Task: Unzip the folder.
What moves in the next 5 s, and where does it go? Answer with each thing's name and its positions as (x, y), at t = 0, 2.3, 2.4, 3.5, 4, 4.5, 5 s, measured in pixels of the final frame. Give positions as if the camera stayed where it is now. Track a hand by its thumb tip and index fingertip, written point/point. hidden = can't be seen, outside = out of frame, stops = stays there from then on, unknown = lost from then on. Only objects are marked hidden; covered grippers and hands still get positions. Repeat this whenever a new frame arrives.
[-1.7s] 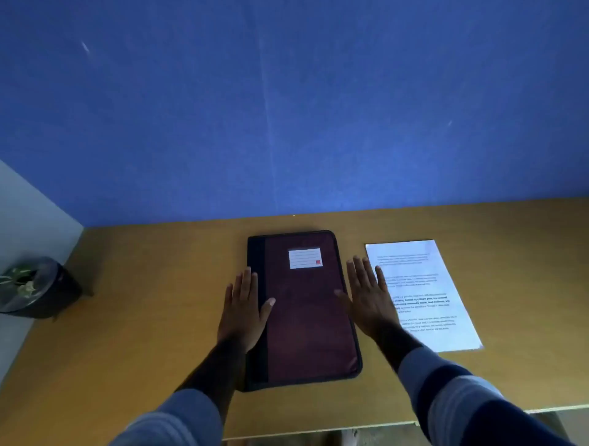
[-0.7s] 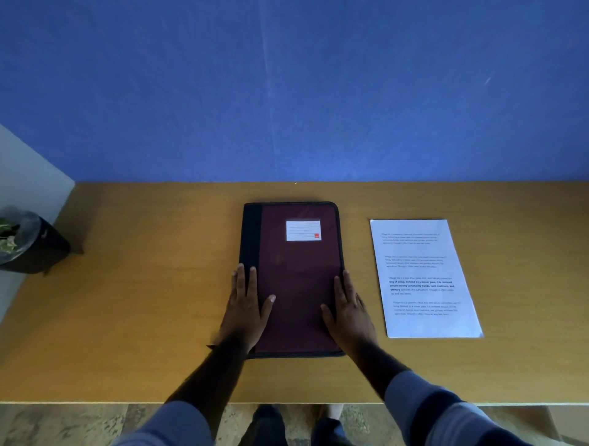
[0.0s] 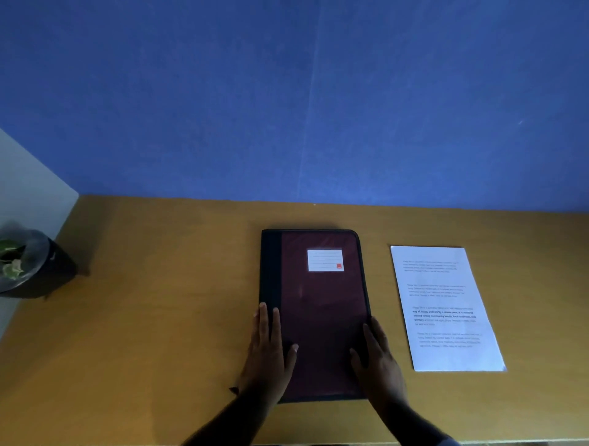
maroon and black zip folder: (314, 313) (314, 314) (314, 314) (322, 323) (325, 325) (324, 318) (322, 317)
left hand: (296, 342)/(272, 308) (279, 226)/(258, 226) (279, 229)/(259, 227) unknown
right hand: (351, 352)/(364, 326) (354, 250)/(354, 237) (355, 250)/(354, 237) (355, 252)/(358, 245) (358, 252)/(357, 247) (357, 242)/(359, 239) (363, 240)/(353, 236)

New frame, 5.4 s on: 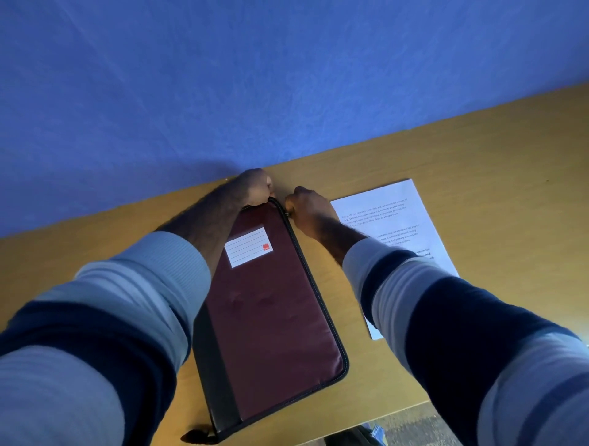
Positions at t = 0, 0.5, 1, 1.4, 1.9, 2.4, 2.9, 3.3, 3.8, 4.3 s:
maroon and black zip folder: (263, 311) (262, 310) (262, 312) (258, 310) (254, 288) (252, 290) (250, 294) (245, 300) stops
left hand: (259, 198)/(270, 200) (260, 199)/(272, 203) (268, 223)/(272, 203) (304, 411)/(265, 345) (289, 384)/(246, 330) (288, 383)/(245, 326) (287, 384)/(245, 326) (266, 395)/(232, 334) (259, 400)/(238, 372) (288, 394)/(276, 393)
right hand: (297, 211)/(293, 213) (312, 243)/(308, 246) (323, 270)/(318, 271) (326, 273)/(320, 272) (325, 264)/(317, 264) (341, 301)/(336, 303) (352, 358)/(346, 352) (328, 385)/(323, 371) (297, 399)/(292, 390) (343, 359)/(338, 338)

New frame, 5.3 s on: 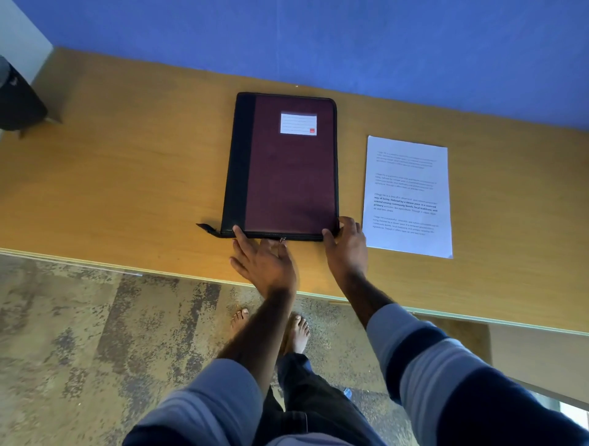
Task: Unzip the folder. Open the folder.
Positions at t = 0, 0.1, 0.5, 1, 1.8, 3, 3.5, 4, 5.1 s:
maroon and black zip folder: (283, 165) (283, 165) (282, 165) (282, 164) (282, 164) (211, 165) (217, 172) (214, 180) (214, 180)
left hand: (282, 244)/(279, 247) (279, 243)/(275, 246) (241, 241)/(234, 241) (196, 240)/(188, 238) (248, 233)/(224, 205) (104, 111)/(100, 98) (119, 145)/(108, 128) (155, 171)/(139, 150) (151, 178)/(136, 160)
right hand: (327, 230)/(339, 222) (327, 225)/(336, 226) (327, 223)/(334, 228) (328, 222)/(334, 229) (323, 207)/(328, 211) (271, 196)/(292, 176) (281, 208)/(310, 191) (286, 213)/(307, 189) (284, 223)/(305, 201)

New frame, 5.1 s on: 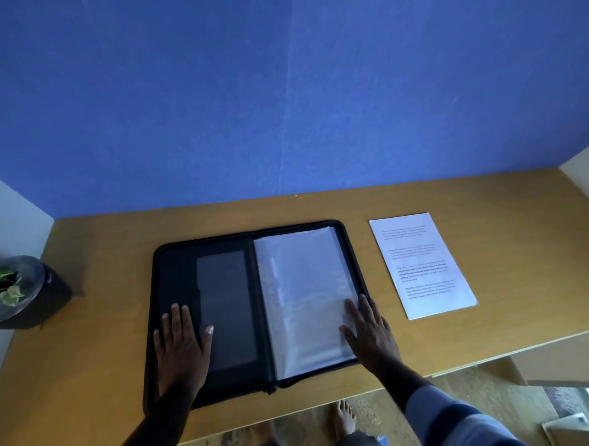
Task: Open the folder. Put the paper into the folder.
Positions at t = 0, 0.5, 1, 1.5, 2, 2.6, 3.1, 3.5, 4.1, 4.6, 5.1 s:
stack of printed white paper: (421, 264) (421, 264) (421, 264) (422, 264) (423, 261) (433, 246) (453, 212) (451, 221) (447, 223) stops
left hand: (210, 327)/(181, 311) (344, 295)/(328, 273) (412, 305)/(398, 262) (410, 309)/(397, 265) (410, 309)/(395, 265) (424, 258)/(405, 244) (439, 215)/(438, 204) (442, 224)/(443, 213) (444, 219)/(445, 208) (449, 221)/(447, 209) (440, 223)/(439, 213)
right hand: (343, 325)/(351, 297) (402, 293)/(402, 278) (446, 241)/(439, 222) (437, 237)/(429, 212) (432, 234)/(431, 211) (461, 244)/(454, 240) (481, 224)/(472, 210) (474, 232)/(469, 218) (470, 241)/(457, 235) (472, 240)/(460, 233) (473, 240)/(462, 232)

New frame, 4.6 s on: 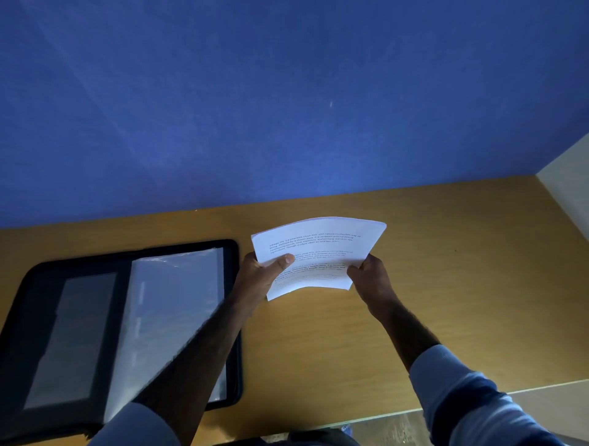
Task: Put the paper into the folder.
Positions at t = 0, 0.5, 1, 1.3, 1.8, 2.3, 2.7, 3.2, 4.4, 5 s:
stack of printed white paper: (316, 256) (312, 256) (310, 255) (274, 254) (215, 224) (164, 188) (135, 171) (130, 184) (131, 211) (147, 210)
left hand: (293, 257)/(294, 242) (289, 258)/(289, 245) (283, 253)/(285, 241) (247, 248)/(251, 236) (156, 270)/(158, 254) (147, 265)/(149, 265) (159, 264)/(160, 261) (160, 258)/(163, 262) (185, 251)/(189, 254) (184, 250)/(187, 252)
right hand: (354, 274)/(342, 265) (353, 275)/(341, 264) (348, 267)/(341, 260) (322, 262)/(318, 263) (257, 224)/(254, 226) (210, 185)/(214, 188) (186, 166)/(184, 170) (176, 177)/(177, 180) (178, 198)/(178, 204) (191, 207)/(194, 211)

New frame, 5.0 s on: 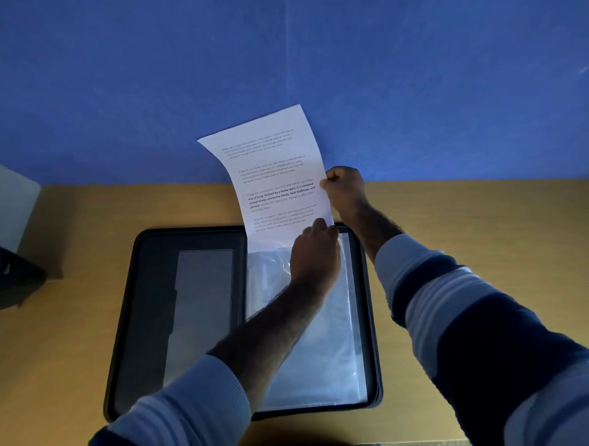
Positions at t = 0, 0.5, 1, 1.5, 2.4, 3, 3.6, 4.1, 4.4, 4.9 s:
stack of printed white paper: (276, 184) (286, 196) (290, 209) (288, 210) (295, 260) (297, 269) (296, 284) (300, 312) stops
left hand: (329, 240)/(329, 242) (328, 221)/(331, 226) (316, 240)/(316, 237) (298, 239)/(304, 240) (301, 233)/(300, 235) (301, 238)/(299, 236) (310, 234)/(306, 215) (314, 244)/(310, 232) (308, 242)/(303, 237) (299, 242)/(294, 238)
right hand: (326, 185)/(328, 190) (334, 199)/(335, 200) (334, 219)/(336, 220) (328, 193)/(330, 194) (339, 237)/(333, 229) (340, 244)/(336, 247) (340, 243)/(337, 241) (341, 243)/(343, 240) (343, 243)/(338, 238) (344, 246)/(336, 238)

